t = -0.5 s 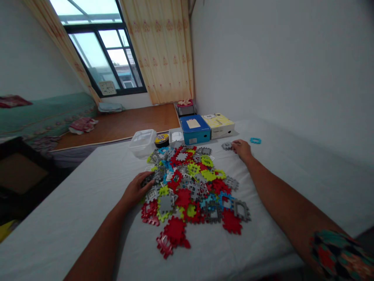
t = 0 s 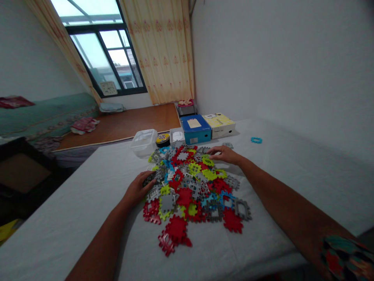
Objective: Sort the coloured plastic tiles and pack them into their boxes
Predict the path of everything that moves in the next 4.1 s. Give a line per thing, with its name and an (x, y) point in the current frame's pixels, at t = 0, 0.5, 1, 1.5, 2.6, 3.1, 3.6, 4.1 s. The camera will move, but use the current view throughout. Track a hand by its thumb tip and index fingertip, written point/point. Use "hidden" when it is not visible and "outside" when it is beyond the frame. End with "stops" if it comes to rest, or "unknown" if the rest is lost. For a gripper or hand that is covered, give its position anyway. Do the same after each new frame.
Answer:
lime green frame tile: hidden (214, 150) (247, 148) (247, 147) hidden (271, 151) (267, 148) (270, 150)
right hand: (212, 156)/(210, 153) (213, 149)/(211, 150) (252, 143)/(248, 142) (243, 148)/(246, 145) (256, 145)/(256, 144) (270, 153)/(270, 149) (266, 150)/(267, 147) (214, 184)/(203, 171)

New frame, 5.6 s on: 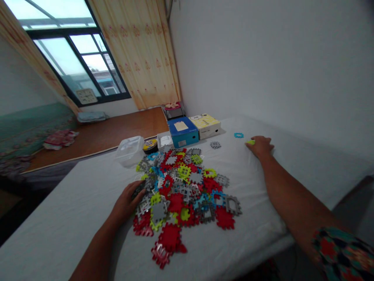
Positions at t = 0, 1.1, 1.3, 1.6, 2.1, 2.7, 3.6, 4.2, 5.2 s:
lime green open tile: (209, 173) (219, 157) (220, 154) (252, 138) (249, 140) (253, 143) (253, 143) hidden hidden
lime green toothed tile: (196, 159) (196, 159) (196, 159) (196, 159) (196, 159) (197, 161) (224, 148) (250, 140) (252, 143)
left hand: (145, 192)/(144, 183) (139, 188)/(140, 182) (127, 185)/(131, 182) (129, 185)/(132, 183) (130, 185)/(132, 183) (131, 185)/(134, 183) (132, 186)/(135, 184) stops
right hand: (245, 142)/(250, 139) (221, 163)/(217, 153) (221, 159)/(217, 152) (248, 140)/(254, 135) (242, 140)/(246, 135) (202, 167)/(195, 157) (224, 151)/(225, 146) (244, 141)/(249, 135) (221, 155)/(222, 151)

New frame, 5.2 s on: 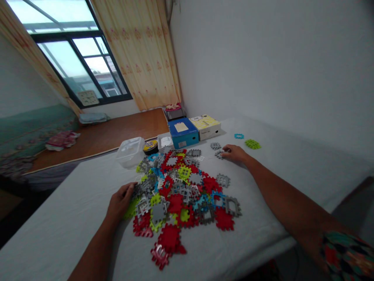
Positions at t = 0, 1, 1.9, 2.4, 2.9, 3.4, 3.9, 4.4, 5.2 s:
grey toothed tile: (220, 155) (222, 149) (223, 146) hidden hidden hidden hidden hidden hidden
light grey lattice tile: (223, 180) (223, 180) (229, 152) (223, 146) (219, 144) (219, 144) hidden hidden hidden
grey frame tile: (195, 153) (195, 153) (195, 153) (195, 153) (195, 153) (195, 151) (220, 143) (218, 144) hidden
grey perforated tile: hidden hidden hidden hidden hidden hidden (193, 163) (193, 160) (222, 142)
right hand: (221, 155)/(223, 152) (221, 157)/(214, 151) (224, 149)/(225, 148) (218, 141)/(222, 139) (219, 143)/(219, 139) (200, 153)/(200, 147) (217, 143)/(223, 141) (195, 167)/(193, 162) (223, 139)/(226, 140)

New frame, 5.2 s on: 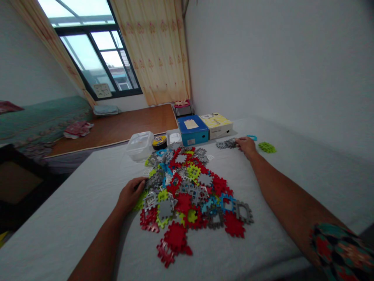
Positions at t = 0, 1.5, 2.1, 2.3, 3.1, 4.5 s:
grey perforated tile: (202, 158) (221, 144) (221, 144) (221, 144) hidden hidden
grey toothed tile: hidden (202, 153) (203, 155) (204, 155) (209, 154) (223, 143)
right hand: (234, 140)/(237, 141) (223, 147)/(221, 143) (205, 161)/(205, 160) (207, 156)/(207, 156) (215, 156)/(211, 152) (228, 141)/(232, 140)

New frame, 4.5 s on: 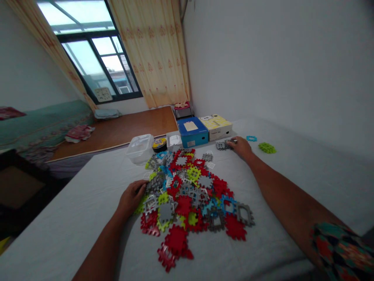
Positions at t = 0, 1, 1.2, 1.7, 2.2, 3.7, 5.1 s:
grey lattice tile: (207, 157) (208, 158) (209, 157) (221, 145) (223, 144) hidden hidden
small white plastic piece: hidden hidden (213, 153) (213, 153) (210, 154) (253, 132) hidden
right hand: (228, 142)/(232, 141) (208, 163)/(204, 158) (208, 160)/(205, 154) (221, 145)/(222, 143) (211, 157)/(207, 155) (255, 136)/(254, 134) (210, 164)/(206, 163)

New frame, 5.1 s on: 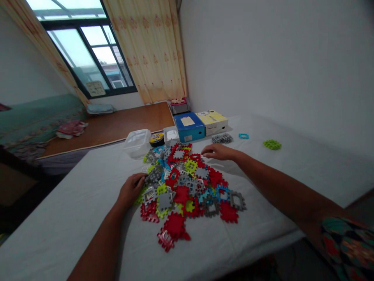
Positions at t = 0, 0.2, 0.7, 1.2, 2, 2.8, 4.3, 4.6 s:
solid grey square tile: (202, 173) (203, 173) (217, 148) (230, 146) stops
red toothed tile: hidden hidden (202, 163) (202, 163) (203, 163) (231, 144) (234, 157) (233, 159)
right hand: (206, 157)/(202, 156) (207, 182)/(195, 171) (217, 146)/(214, 145) (231, 141)/(233, 142) (208, 160)/(206, 157) (230, 144)/(233, 140) (236, 154)/(236, 155) (233, 149)/(232, 148)

